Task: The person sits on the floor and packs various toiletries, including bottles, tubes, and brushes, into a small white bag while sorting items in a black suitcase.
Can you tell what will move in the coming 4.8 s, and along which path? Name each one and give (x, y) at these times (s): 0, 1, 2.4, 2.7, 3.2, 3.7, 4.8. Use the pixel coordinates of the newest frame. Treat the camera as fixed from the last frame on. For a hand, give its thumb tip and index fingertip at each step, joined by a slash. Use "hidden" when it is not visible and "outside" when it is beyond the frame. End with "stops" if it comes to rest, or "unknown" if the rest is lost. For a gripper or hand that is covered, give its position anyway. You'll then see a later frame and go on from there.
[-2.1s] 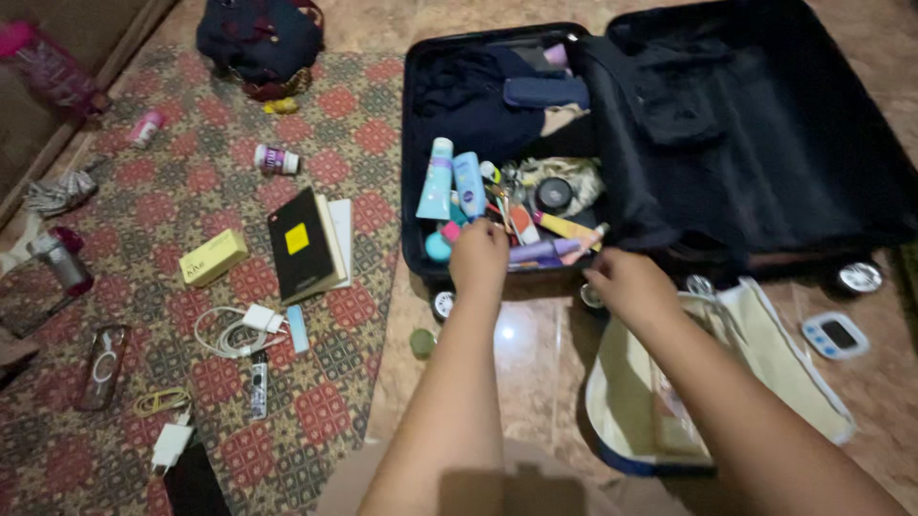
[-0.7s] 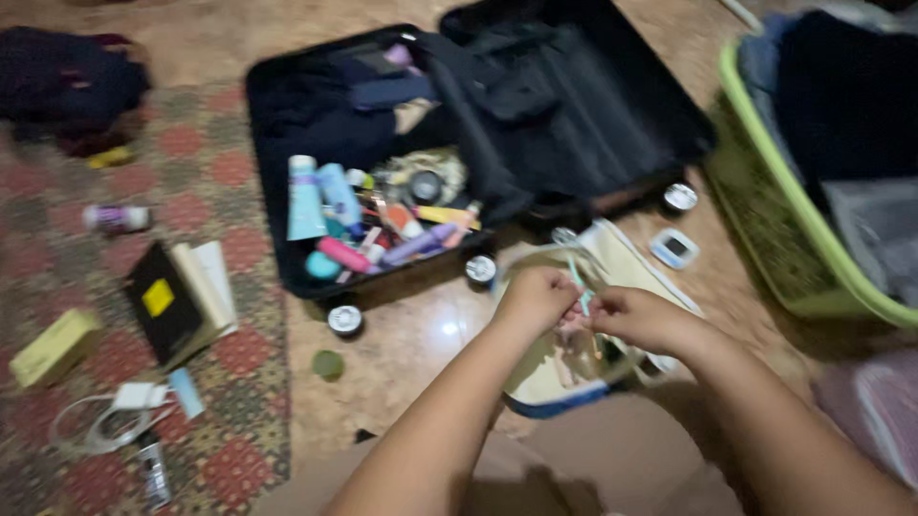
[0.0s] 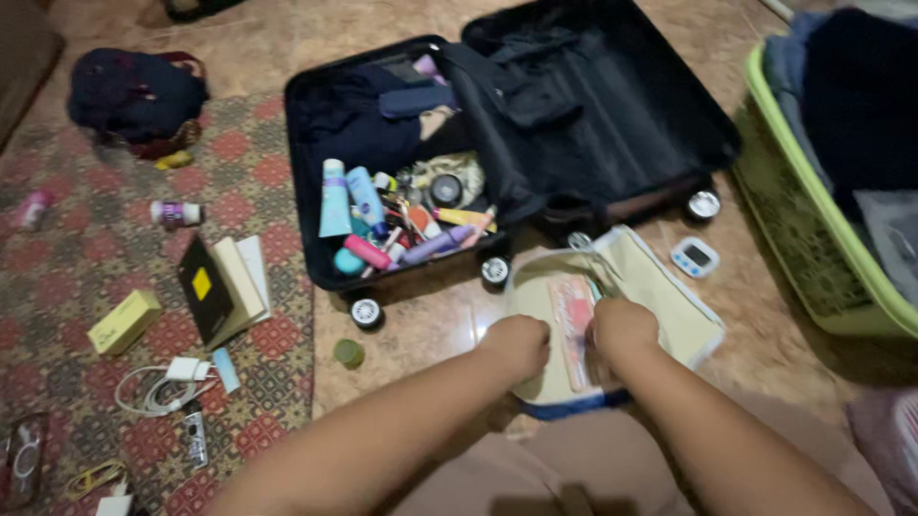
light blue Nivea lotion bottle: (367, 199) (343, 194) (384, 232) (384, 232) (384, 232) (384, 232) (373, 213)
mint green makeup brush: (594, 291) hidden (609, 311) (609, 311) (609, 311) hidden hidden
slim silver makeup brush: hidden (402, 196) (594, 255) (633, 327) (617, 311) hidden hidden
left hand: (544, 349)/(541, 347) (384, 185)/(386, 183) (578, 299)/(574, 291) (657, 368)/(651, 357) (634, 377)/(625, 375) (595, 362)/(584, 358) (387, 223)/(357, 203)
right hand: (600, 336)/(606, 330) (405, 184)/(408, 188) (593, 256)/(597, 236) (627, 318)/(629, 307) (619, 313)/(619, 303) (603, 307)/(611, 301) (419, 231)/(426, 230)

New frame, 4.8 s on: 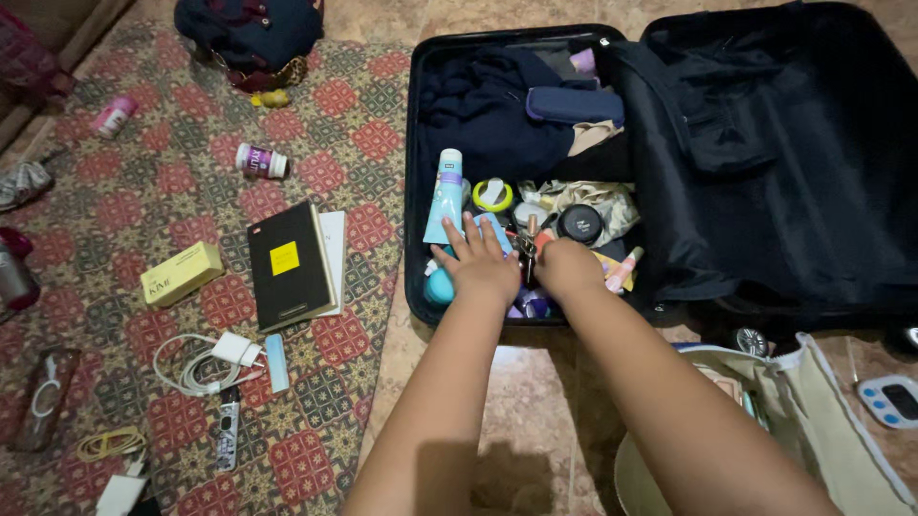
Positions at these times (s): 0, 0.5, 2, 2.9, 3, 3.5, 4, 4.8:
light blue Nivea lotion bottle: (493, 231) (501, 232) (540, 279) (504, 238) (500, 239) (496, 224) (507, 248) (507, 248)
thin dark makeup brush: (528, 261) (611, 251) (711, 455) hidden hidden hidden hidden hidden
black and copper makeup brush: (532, 236) (532, 236) hidden (543, 253) (538, 246) (584, 249) (917, 479) (766, 462)
left hand: (513, 253)/(481, 218) (520, 263)/(493, 236) (750, 503)/(714, 480) (523, 266)/(499, 228) (521, 265)/(495, 225) (527, 250)/(520, 222) outside/(893, 493) (762, 448)/(748, 410)
right hand: (541, 266)/(548, 266) (612, 248)/(609, 251) (746, 422)/(740, 417) (554, 280)/(550, 272) (535, 278)/(532, 267) (602, 263)/(597, 244) outside/(917, 466) (790, 447)/(810, 435)

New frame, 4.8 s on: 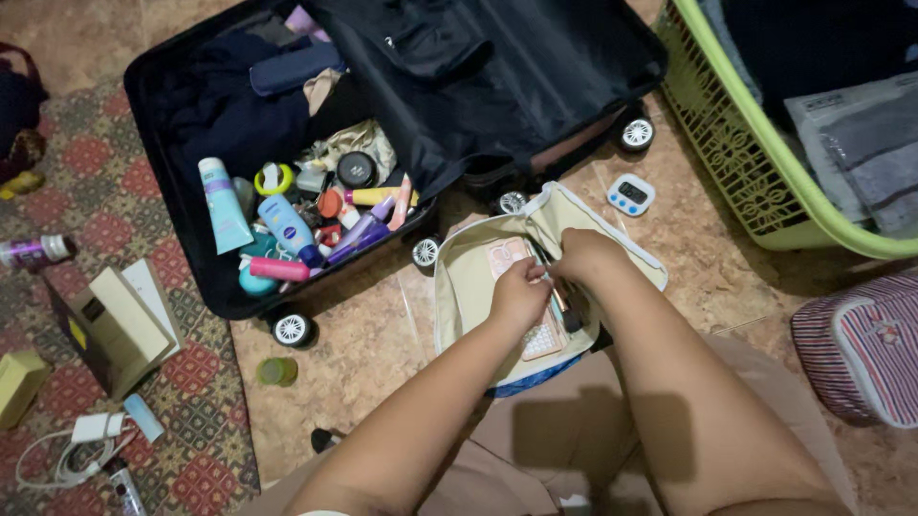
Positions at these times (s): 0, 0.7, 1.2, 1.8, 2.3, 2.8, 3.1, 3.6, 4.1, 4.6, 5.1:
light blue Nivea lotion bottle: (290, 229) (290, 229) (290, 229) (266, 244) (304, 201) (358, 156) stops
black and copper makeup brush: (555, 291) (547, 271) stops
rose gold cosmetic tube: hidden hidden hidden hidden (164, 258) (164, 258) (191, 232) (351, 258) (512, 293) (527, 278) (522, 272)
small hot pink bottle: (280, 269) (280, 269) (280, 269) (267, 282) (284, 289) stops
white toiletry bag with blue trim: (538, 287) (522, 295) (468, 300) (468, 300) (468, 300) (468, 300) (468, 300) (468, 300) (523, 290) (536, 287) (540, 282)
left hand: (544, 283)/(532, 260) (317, 323)/(314, 290) (250, 329)/(258, 318) (239, 339)/(241, 324) (242, 341)/(240, 327) (255, 334)/(250, 322) (247, 330)/(254, 320) (316, 306)/(330, 289) (496, 349)/(500, 337) (481, 338)/(486, 327) (489, 334)/(487, 323)
right hand: (553, 272)/(570, 254) (542, 265)/(570, 254) (442, 296)/(426, 254) (251, 292)/(279, 255) (302, 250)/(284, 222) (317, 226)/(294, 199) (306, 244)/(315, 232) (459, 252)/(464, 232) (553, 299)/(560, 288) (550, 306)/(559, 289) (548, 309)/(561, 288)

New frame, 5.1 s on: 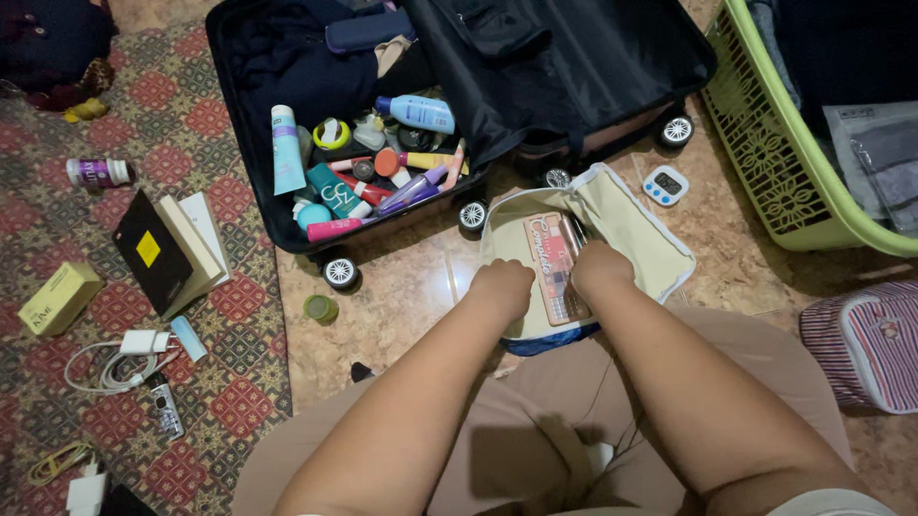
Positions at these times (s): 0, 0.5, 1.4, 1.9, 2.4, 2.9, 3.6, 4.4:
round black compact: (417, 138) (417, 138) (407, 137) (407, 137) (471, 184) (546, 268) (510, 230) (498, 248)
left hand: (525, 297)/(523, 287) (439, 200)/(446, 192) (345, 197)/(337, 199) (342, 193)/(338, 199) (390, 173)/(395, 163) (492, 272)/(496, 261) (500, 262)/(486, 261) (314, 197)/(312, 209)
right hand: (578, 286)/(592, 270) (520, 239)/(534, 228) (400, 149)/(401, 133) (400, 149)/(402, 132) (478, 173)/(482, 167) (560, 260)/(562, 251) (512, 263)/(514, 253) (389, 208)/(383, 180)

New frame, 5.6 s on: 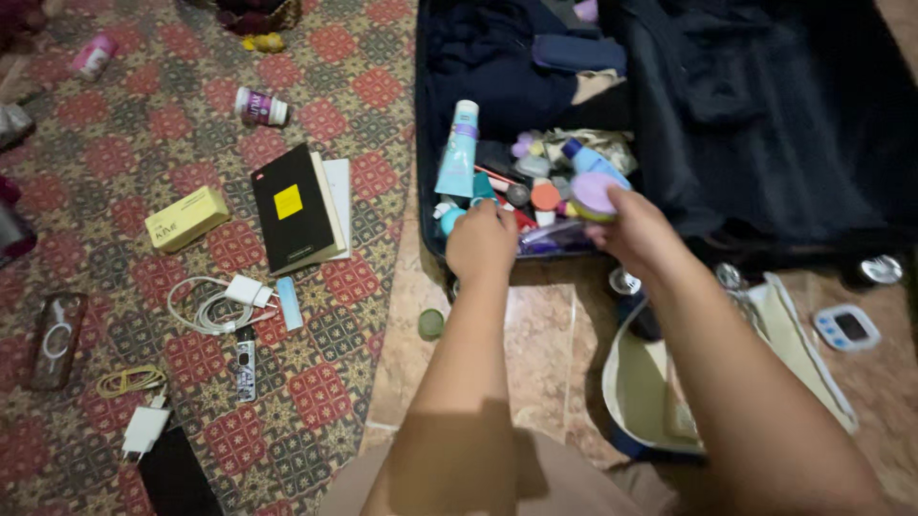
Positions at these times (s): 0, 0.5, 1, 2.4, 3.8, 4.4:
round lime jar with lilac lid: (594, 196) (705, 348) (667, 318) (653, 314) stops
lilac spray bottle: (551, 232) (551, 232) (551, 232) (551, 232) (558, 219) (541, 213)
left hand: (500, 206)/(490, 216) (646, 258)/(634, 262) (633, 363)/(598, 345) (601, 244)/(585, 242) (593, 237)/(549, 243) (525, 208)/(496, 209)
right hand: (611, 185)/(587, 193) (732, 364)/(734, 344) (676, 343)/(704, 306) (706, 321)/(730, 283) (663, 341)/(671, 295) (599, 237)/(595, 228)

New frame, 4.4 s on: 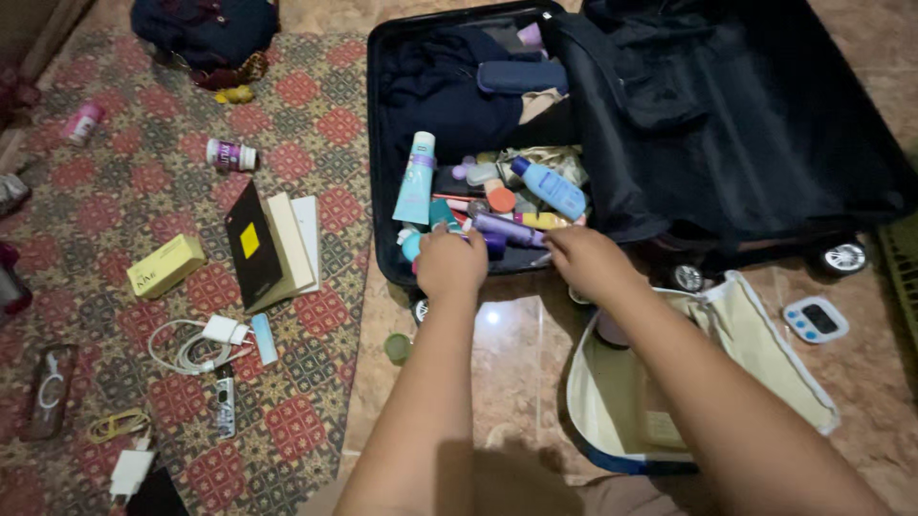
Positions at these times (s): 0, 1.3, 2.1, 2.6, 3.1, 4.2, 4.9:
light blue Nivea lotion bottle: (552, 188) (539, 161) (534, 154) stops
yellow tube with pink cap: (542, 221) (542, 221) (553, 191) (688, 360) (614, 378) (617, 389) (617, 389)
white toiletry bag with blue trim: (691, 373) (691, 373) (691, 373) (691, 373) (704, 368) (673, 332) (681, 346)
left hand: (470, 228)/(446, 232) (468, 230)/(459, 246) (467, 227)/(459, 239) (512, 238)/(508, 227) (606, 388)/(588, 363) (578, 459)/(569, 418) (403, 282)/(403, 269)
right hand: (550, 249)/(547, 240) (547, 226)/(543, 170) (558, 211)/(562, 204) (690, 383)/(686, 370) (634, 394)/(642, 377) (641, 435)/(636, 403) (553, 310)/(544, 283)

